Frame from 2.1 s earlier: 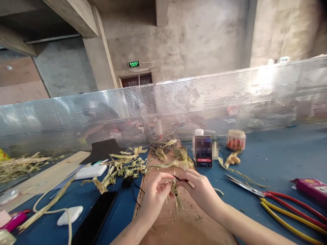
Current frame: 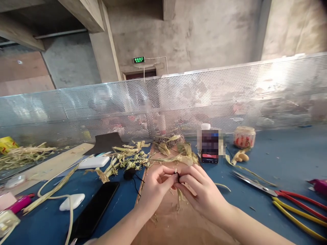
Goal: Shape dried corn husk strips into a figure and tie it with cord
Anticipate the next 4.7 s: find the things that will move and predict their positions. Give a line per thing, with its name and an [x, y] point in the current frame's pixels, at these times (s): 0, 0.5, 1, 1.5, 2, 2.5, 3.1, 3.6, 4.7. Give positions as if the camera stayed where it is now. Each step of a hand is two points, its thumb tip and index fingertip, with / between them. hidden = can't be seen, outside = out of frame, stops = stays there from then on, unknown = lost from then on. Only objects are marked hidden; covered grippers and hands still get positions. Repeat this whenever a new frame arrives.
corn husk figure: [179, 191] [179, 194] [177, 195] [175, 196] [173, 197] [173, 195] [170, 194] [172, 194] [169, 193]
left hand: [178, 176]/[178, 176] [178, 175]/[178, 173] [177, 175]/[178, 178] [175, 180]/[174, 181] [176, 181]/[177, 177] [177, 180]/[176, 176] [178, 179]/[177, 177] [180, 182]/[180, 181] [180, 179]/[174, 169]
right hand: [181, 184]/[179, 187] [184, 175]/[184, 182] [185, 173]/[183, 179] [182, 176]/[183, 181] [183, 176]/[182, 182] [183, 177]/[182, 181] [185, 181]/[182, 186] [186, 179]/[184, 186] [185, 186]/[182, 193]

